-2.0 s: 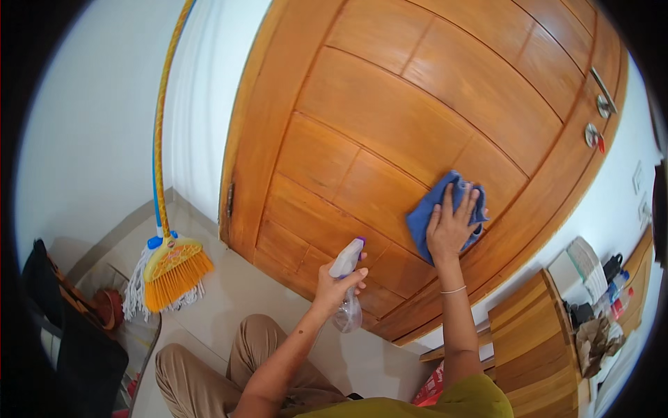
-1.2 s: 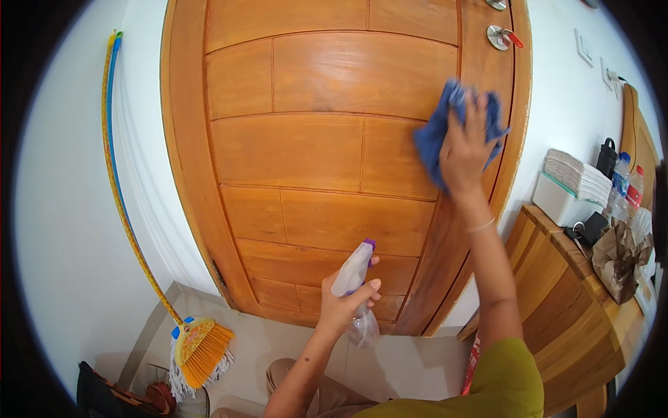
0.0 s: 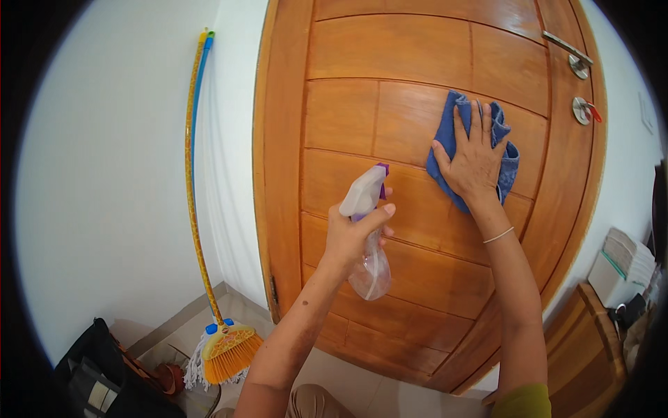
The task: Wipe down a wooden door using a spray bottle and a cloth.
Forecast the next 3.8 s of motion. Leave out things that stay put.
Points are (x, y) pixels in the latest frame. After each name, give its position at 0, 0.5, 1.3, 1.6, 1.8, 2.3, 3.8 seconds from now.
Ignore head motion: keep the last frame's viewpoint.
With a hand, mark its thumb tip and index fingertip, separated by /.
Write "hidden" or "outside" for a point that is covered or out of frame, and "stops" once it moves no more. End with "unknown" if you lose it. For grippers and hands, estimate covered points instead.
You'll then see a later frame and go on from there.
blue cloth: (473, 152) (388, 114) (414, 143) (497, 159) (473, 147) (377, 130) (392, 200)
clear spray bottle with purple nozzle: (368, 232) (318, 214) (343, 217) (368, 221) (353, 224) (309, 232) (331, 259)
left hand: (390, 203)/(385, 187) (328, 185)/(319, 166) (362, 181)/(355, 172) (393, 185)/(385, 177) (374, 188)/(368, 181) (320, 201)/(318, 195) (350, 224)/(348, 218)
right hand: (439, 141)/(458, 108) (352, 109)/(368, 77) (382, 145)/(395, 109) (472, 147)/(495, 116) (447, 134)/(470, 105) (347, 128)/(361, 98) (364, 206)/(372, 174)

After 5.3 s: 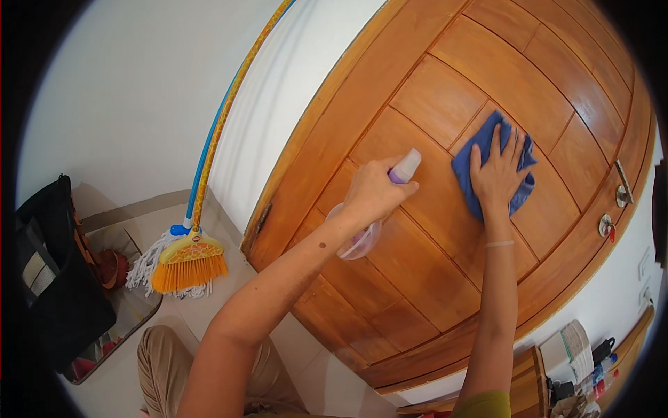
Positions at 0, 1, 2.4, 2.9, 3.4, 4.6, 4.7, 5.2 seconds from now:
blue cloth: (494, 165) (524, 216) (485, 333) (558, 273) (477, 335) (507, 315) (486, 329) (512, 307)
clear spray bottle with purple nozzle: (374, 205) (410, 245) (445, 338) (433, 340) (426, 347) (431, 343) (429, 344) (415, 345)
left hand: (413, 188)/(405, 172) (454, 232)/(441, 224) (478, 332)/(473, 324) (463, 333)/(457, 327) (455, 344)/(451, 336) (457, 338)/(452, 333) (454, 340)/(450, 334) (447, 341)/(442, 335)
right hand: (478, 147)/(500, 127) (511, 199)/(533, 180) (477, 318)/(499, 317) (561, 248)/(583, 247) (468, 324)/(493, 323) (499, 302)/(524, 300) (476, 317)/(500, 316) (504, 292)/(532, 285)

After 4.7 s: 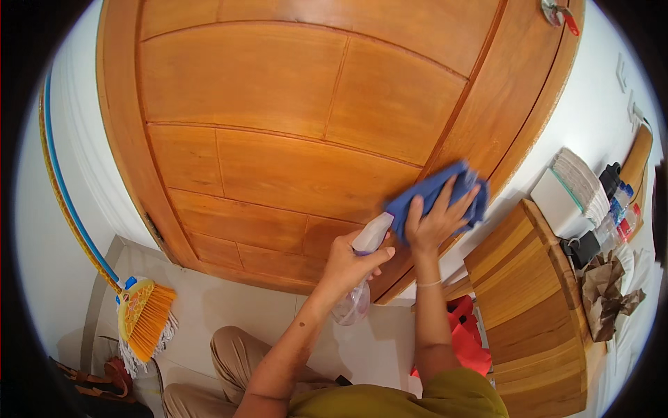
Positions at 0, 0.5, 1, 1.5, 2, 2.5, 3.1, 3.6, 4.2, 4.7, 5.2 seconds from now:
blue cloth: (438, 205) (456, 164) (496, 104) (435, 212) (510, 71) (482, 137) (490, 121) (495, 98) (446, 184) (519, 61) (450, 175)
clear spray bottle with purple nozzle: (360, 269) (337, 286) (361, 270) (360, 281) (359, 280) (358, 269) (349, 281) (360, 265) (346, 282) (360, 278) (362, 275)
left hand: (392, 248)/(387, 238) (375, 262)/(369, 250) (393, 253)/(387, 241) (391, 259)/(386, 245) (391, 261)/(386, 245) (386, 252)/(381, 236) (380, 263)/(376, 240) (383, 256)/(377, 223) (375, 272)/(367, 229) (391, 263)/(385, 235) (391, 259)/(387, 238)
right hand: (414, 195)/(450, 178) (430, 147)/(473, 120) (471, 82)/(519, 67) (399, 209)/(442, 184) (476, 35)/(526, 21) (442, 125)/(502, 99) (462, 91)/(511, 76) (456, 73)/(508, 53) (409, 173)/(455, 145) (491, 23)/(538, 16) (405, 170)/(453, 136)

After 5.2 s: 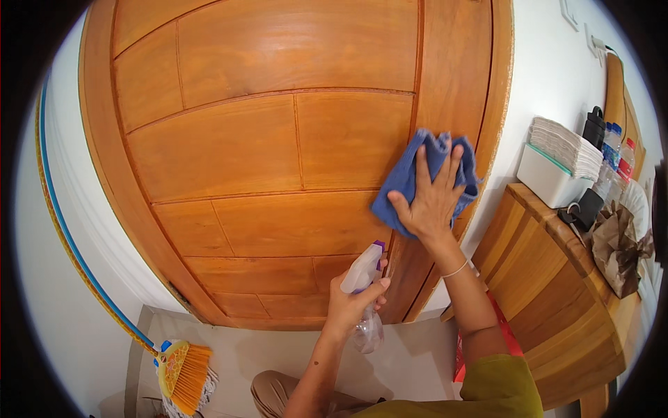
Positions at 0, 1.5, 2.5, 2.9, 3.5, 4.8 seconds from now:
blue cloth: (427, 184) (419, 279) (408, 273) (380, 106) (174, 21) (177, 262)
clear spray bottle with purple nozzle: (365, 297) (370, 298) (350, 302) (310, 306) (237, 306) (181, 317)
left hand: (387, 277)/(382, 258) (396, 277)/(389, 270) (372, 281)/(366, 271) (326, 276)/(322, 261) (236, 276)/(237, 263) (173, 300)/(171, 294)
right hand: (384, 193)/(419, 147) (396, 279)/(422, 261) (383, 269)/(414, 253) (341, 90)/(375, 51) (141, 27)/(144, 4) (174, 283)/(160, 262)

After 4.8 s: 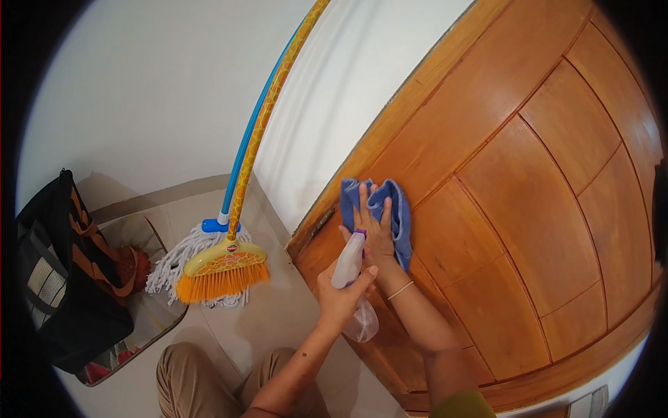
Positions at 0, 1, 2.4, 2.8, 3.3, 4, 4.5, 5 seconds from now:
blue cloth: (376, 219) (489, 243) (475, 314) (551, 302) (446, 249) (560, 243) (415, 261) (468, 322)
clear spray bottle with purple nozzle: (355, 286) (419, 355) (443, 357) (445, 360) (423, 349) (441, 357) (411, 339) (438, 364)
left hand: (373, 270)/(363, 252) (457, 334)/(450, 314) (479, 337)/(472, 317) (480, 344)/(473, 324) (455, 329)/(448, 308) (475, 337)/(467, 317) (438, 323)/(429, 300) (470, 347)/(463, 325)
right hand: (345, 225)/(359, 196) (458, 242)/(475, 209) (440, 317)/(456, 287) (529, 283)/(561, 266) (414, 248)/(433, 221) (533, 221)/(558, 199) (386, 266)/(398, 239) (433, 326)/(444, 307)

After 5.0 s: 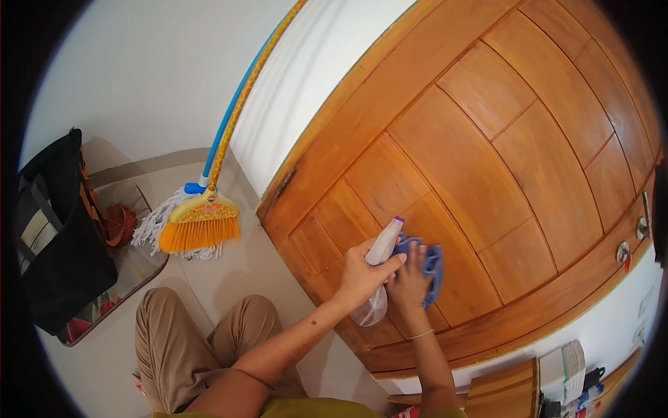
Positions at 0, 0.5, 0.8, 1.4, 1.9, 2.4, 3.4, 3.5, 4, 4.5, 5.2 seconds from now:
blue cloth: (417, 269) (426, 223) (390, 193) (424, 240) (388, 216) (357, 237) (368, 210) (364, 209) (452, 263) (454, 308) (532, 269)
clear spray bottle with purple nozzle: (376, 272) (379, 268) (365, 254) (371, 270) (365, 266) (357, 263) (361, 264) (361, 265) (370, 274) (395, 296) (405, 305)
left hand: (400, 254)/(395, 239) (404, 253)/(398, 239) (387, 239)/(381, 226) (398, 250)/(393, 236) (388, 250)/(382, 238) (384, 248)/(379, 236) (388, 251)/(383, 238) (388, 250)/(382, 238) (398, 255)/(393, 245) (421, 285)/(416, 273) (435, 296)/(430, 282)
right hand: (385, 271)/(394, 253) (396, 216)/(415, 201) (361, 187)/(380, 167) (394, 238)/(409, 220) (358, 212)/(374, 193) (355, 241)/(352, 219) (352, 209)/(363, 191) (348, 208)/(359, 189) (437, 252)/(456, 238) (441, 293)/(465, 289) (529, 244)/(557, 242)

